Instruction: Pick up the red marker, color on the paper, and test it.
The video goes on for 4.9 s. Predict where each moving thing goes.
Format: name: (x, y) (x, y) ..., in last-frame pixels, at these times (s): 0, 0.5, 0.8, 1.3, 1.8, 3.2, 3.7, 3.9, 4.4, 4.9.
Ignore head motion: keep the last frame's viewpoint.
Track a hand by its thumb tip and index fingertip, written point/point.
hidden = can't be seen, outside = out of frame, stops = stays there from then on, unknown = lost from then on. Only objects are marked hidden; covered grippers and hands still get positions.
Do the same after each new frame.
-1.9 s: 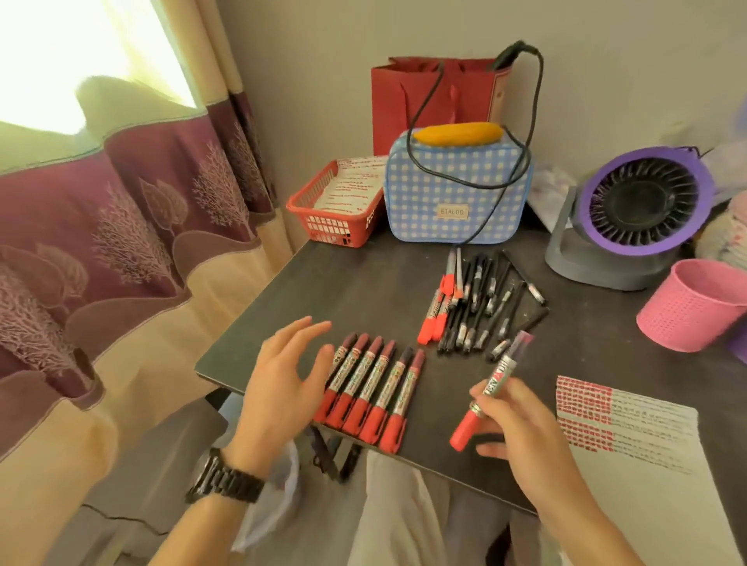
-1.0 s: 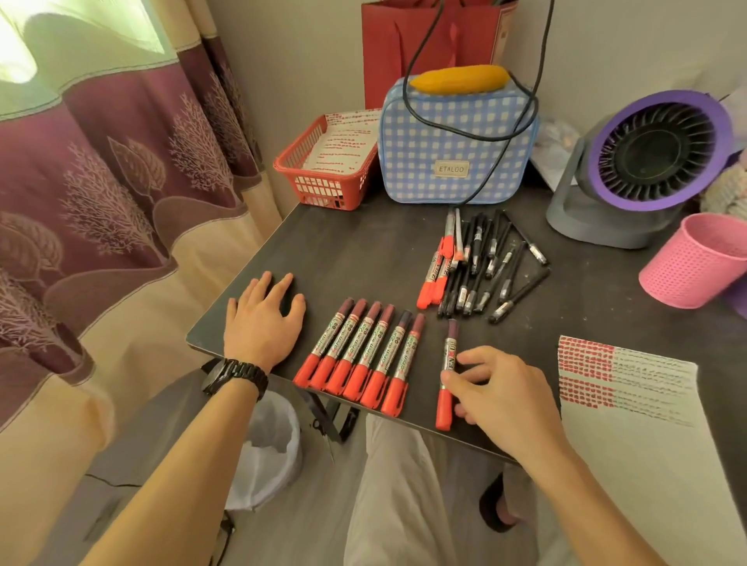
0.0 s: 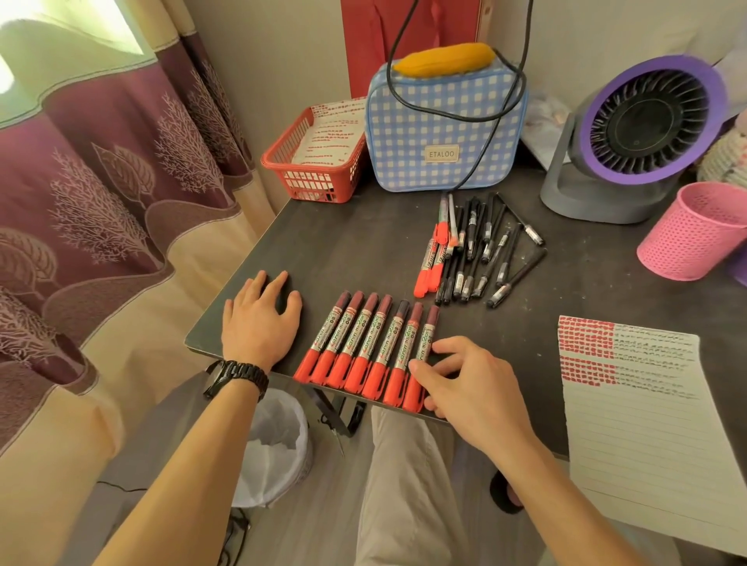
red marker: (426, 267) (426, 267) (426, 267) (405, 252) (542, 327) outside (742, 377) (739, 379) (688, 371) (682, 370)
red marker cap: hidden hidden hidden hidden hidden (641, 481) (568, 361) (570, 373) (564, 365) (560, 365)
left hand: (295, 290)/(282, 271) (299, 288)/(288, 275) (386, 257)/(383, 255) (400, 263)/(380, 268) (499, 334)/(512, 354) (619, 432)/(622, 488) (611, 391)/(586, 351) (616, 413)/(585, 358) (609, 402)/(580, 355) (604, 404)/(576, 355)
right hand: (411, 357)/(428, 343) (460, 378)/(469, 346) (462, 377)/(468, 348) (462, 373)/(465, 343) (579, 349)/(556, 331) outside outside/(706, 347) (685, 340)/(678, 361) (643, 358)/(655, 391) (632, 354)/(642, 382)

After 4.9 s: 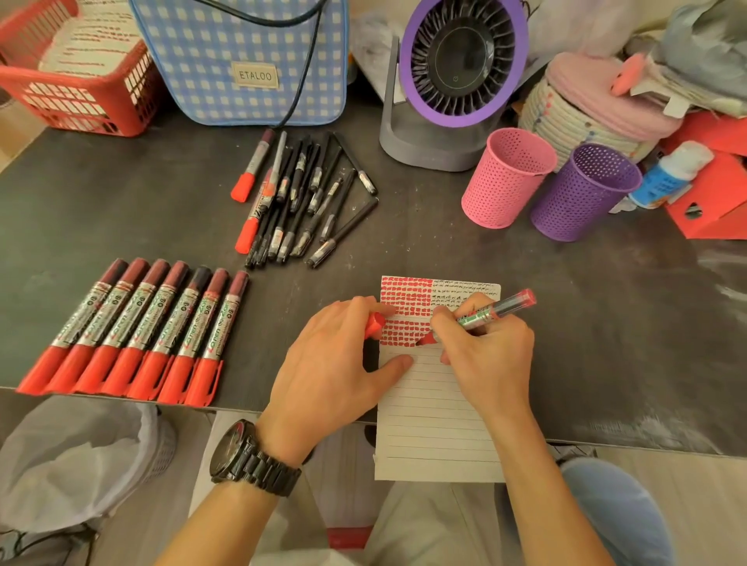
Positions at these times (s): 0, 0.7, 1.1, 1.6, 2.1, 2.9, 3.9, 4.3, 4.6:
red marker: (479, 317) (479, 317) (479, 317) (518, 311) (512, 370) (438, 517) (377, 526) (377, 520) (376, 502)
red marker cap: (373, 326) (374, 325) (374, 325) (374, 325) (344, 337) (309, 501) hidden hidden hidden
left hand: (410, 361)/(390, 313) (410, 359)/(389, 313) (410, 358)/(390, 314) (411, 357)/(395, 310) (369, 343)/(373, 328) (328, 508)/(335, 478) (338, 515)/(351, 487) (341, 499)/(353, 478) (341, 479)/(355, 463)
right hand: (439, 306)/(442, 335) (440, 305)/(443, 333) (440, 307)/(443, 334) (486, 273)/(482, 308) (516, 362)/(491, 354) (441, 508)/(424, 506) (393, 540)/(364, 519) (390, 545)/(364, 517) (388, 525)/(367, 484)

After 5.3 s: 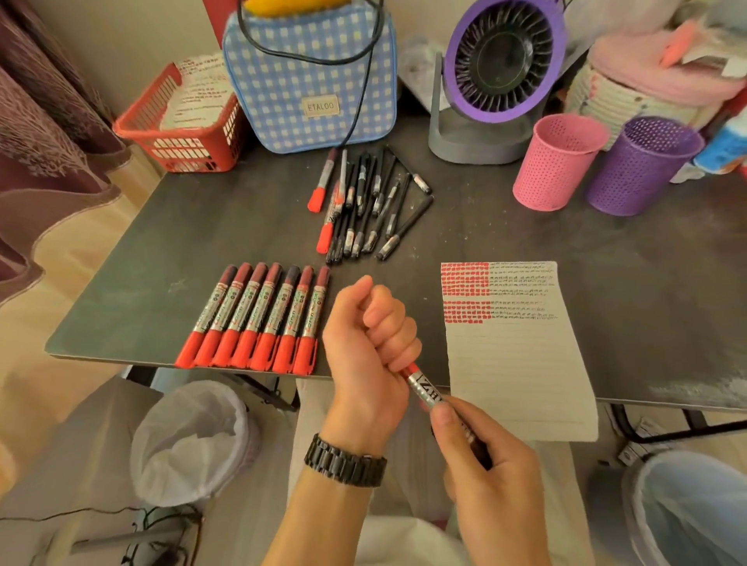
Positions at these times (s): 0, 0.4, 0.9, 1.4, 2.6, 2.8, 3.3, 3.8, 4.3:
red marker: (430, 394) (403, 368) (295, 356) (184, 305) hidden hidden hidden (197, 309) (197, 309)
red marker: (322, 181) (322, 181) (322, 181) (322, 181) (322, 181) (322, 181) (298, 178) (396, 266) (489, 365)
left hand: (374, 280)/(368, 326) (359, 267)/(378, 302) (249, 373)/(263, 355) (153, 323)/(165, 324) (264, 228)/(265, 220) (319, 191)/(306, 189) (282, 198)/(279, 197) (343, 302)/(343, 269) (437, 344)/(429, 393)
right hand: (439, 411)/(421, 402) (399, 377)/(393, 375) (293, 365)/(276, 319) (332, 344)/(351, 305) (339, 345)/(355, 312) (337, 342)/(353, 310) (334, 342)/(348, 313) (405, 265)/(400, 263) (511, 336)/(486, 351)

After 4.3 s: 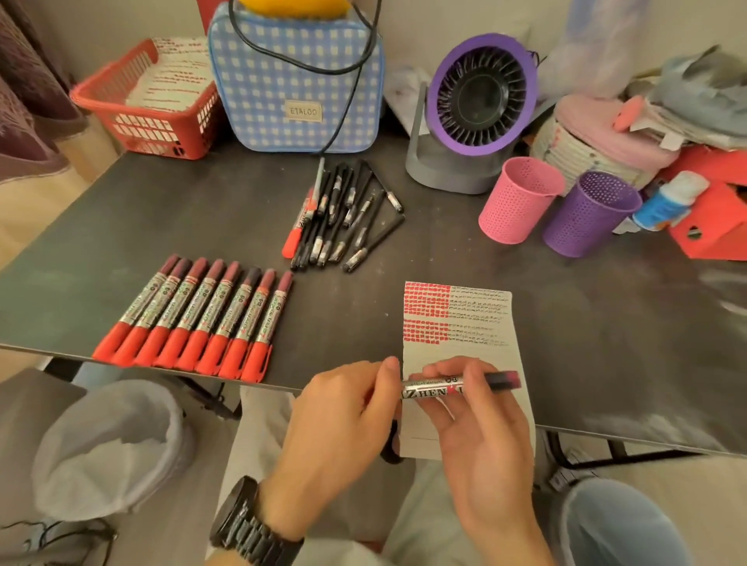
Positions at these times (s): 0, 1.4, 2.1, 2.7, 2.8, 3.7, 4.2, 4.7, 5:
red marker: (441, 386) (527, 328) (514, 314) (506, 321) (506, 320) (506, 322) (539, 310) (509, 306) (497, 314)
left hand: (394, 361)/(380, 410) (431, 329)/(413, 325) (439, 363)/(413, 311) (430, 352)/(410, 313) (431, 353)/(411, 313) (430, 352)/(409, 315) (431, 347)/(414, 308) (415, 318)/(419, 284) (415, 331)/(412, 313)
right hand: (465, 360)/(440, 372) (580, 279)/(494, 278) (479, 287)/(491, 319) (470, 306)/(478, 328) (471, 307)/(479, 328) (473, 308)/(480, 328) (510, 281)/(520, 314) (503, 294)/(493, 298) (503, 292)/(480, 303)

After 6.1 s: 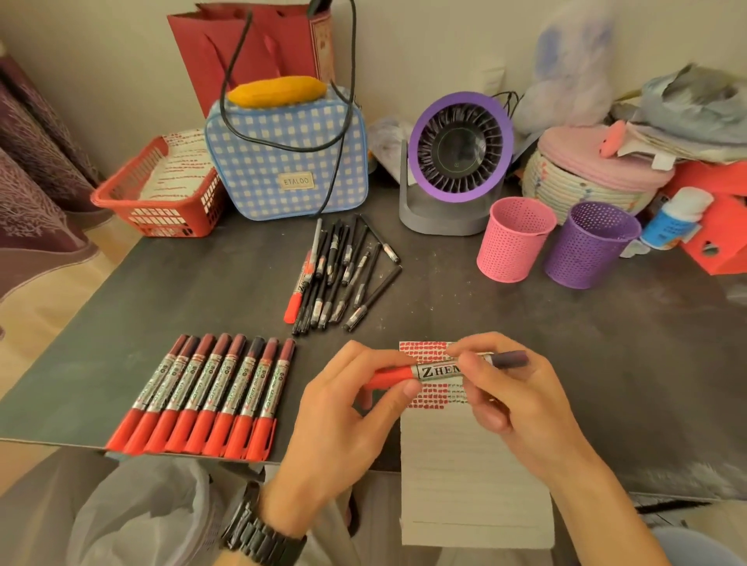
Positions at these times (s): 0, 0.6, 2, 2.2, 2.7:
red marker: (445, 370) (384, 429) (339, 490) (291, 488) (84, 371)
left hand: (413, 379)/(417, 359) (358, 432)/(354, 351) (288, 460)/(309, 454) (255, 487)/(273, 473) (65, 402)/(76, 399)
right hand: (466, 352)/(447, 356) (408, 425)/(377, 422) (339, 485)/(334, 489) (299, 492)/(296, 478) (260, 403)/(294, 355)

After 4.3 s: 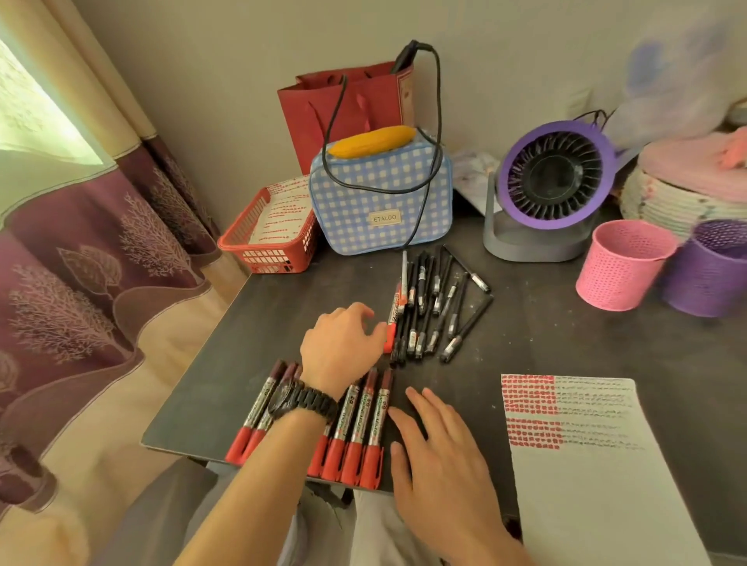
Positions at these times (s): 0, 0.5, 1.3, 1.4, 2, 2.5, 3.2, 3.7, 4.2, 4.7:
red marker: (392, 321) (363, 313) (556, 512) (577, 531) outside outside (659, 417) (655, 429) (647, 430) (648, 429)
red marker cap: hidden hidden hidden hidden hidden (539, 541) (511, 439) (516, 446) stops
left hand: (384, 320)/(372, 315) (354, 321)/(348, 324) (485, 477)/(507, 550) (505, 490)/(537, 562) (545, 511)/outside (511, 482)/outside (552, 465)/(521, 417) (554, 465)/(531, 442) stops
right hand: (391, 447)/(386, 408) (398, 439)/(390, 395) (580, 480)/(546, 485) (598, 493)/(561, 502) (642, 494)/(679, 562) outside (604, 389)/(599, 403) (604, 414)/(622, 447) (595, 413)/(615, 444) (597, 415)/(616, 444)

